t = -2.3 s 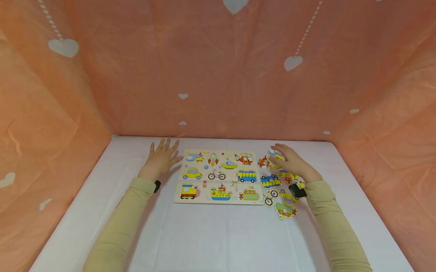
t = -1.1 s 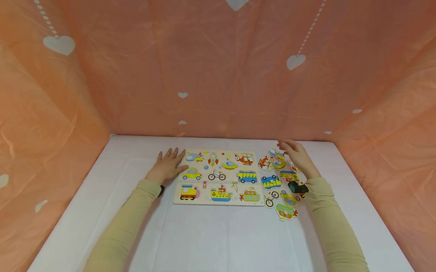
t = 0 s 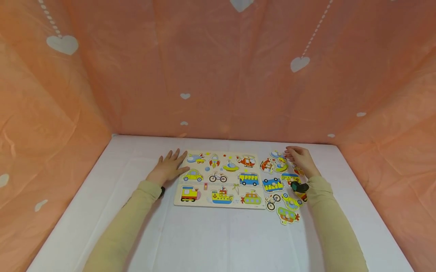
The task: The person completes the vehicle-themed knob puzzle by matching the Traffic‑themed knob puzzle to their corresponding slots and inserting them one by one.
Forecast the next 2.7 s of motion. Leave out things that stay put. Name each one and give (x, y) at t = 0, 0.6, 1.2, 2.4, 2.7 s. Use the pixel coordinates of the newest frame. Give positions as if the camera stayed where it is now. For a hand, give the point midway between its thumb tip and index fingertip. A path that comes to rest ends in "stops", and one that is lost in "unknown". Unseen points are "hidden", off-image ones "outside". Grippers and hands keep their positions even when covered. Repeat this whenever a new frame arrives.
right hand: (285, 148) (282, 150) (277, 155) (277, 153) (273, 151)

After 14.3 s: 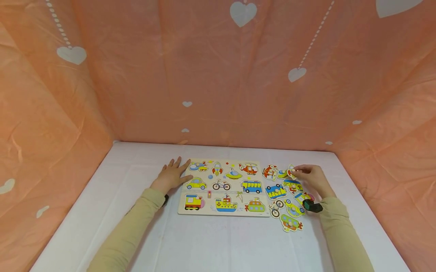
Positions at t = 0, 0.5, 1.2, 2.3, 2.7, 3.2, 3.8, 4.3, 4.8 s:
rocket puzzle piece: (292, 172) (281, 169) (260, 168) (230, 166) (224, 168) (218, 169) stops
right hand: (290, 171) (279, 167) (258, 167) (228, 166) (222, 167) (216, 167) stops

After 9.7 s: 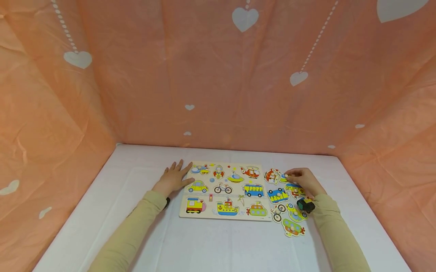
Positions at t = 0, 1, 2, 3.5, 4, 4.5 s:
yellow and blue UFO puzzle piece: (285, 178) (288, 177) (274, 175) (241, 176) (237, 177) (234, 177)
right hand: (283, 176) (286, 176) (274, 175) (242, 174) (237, 175) (234, 176)

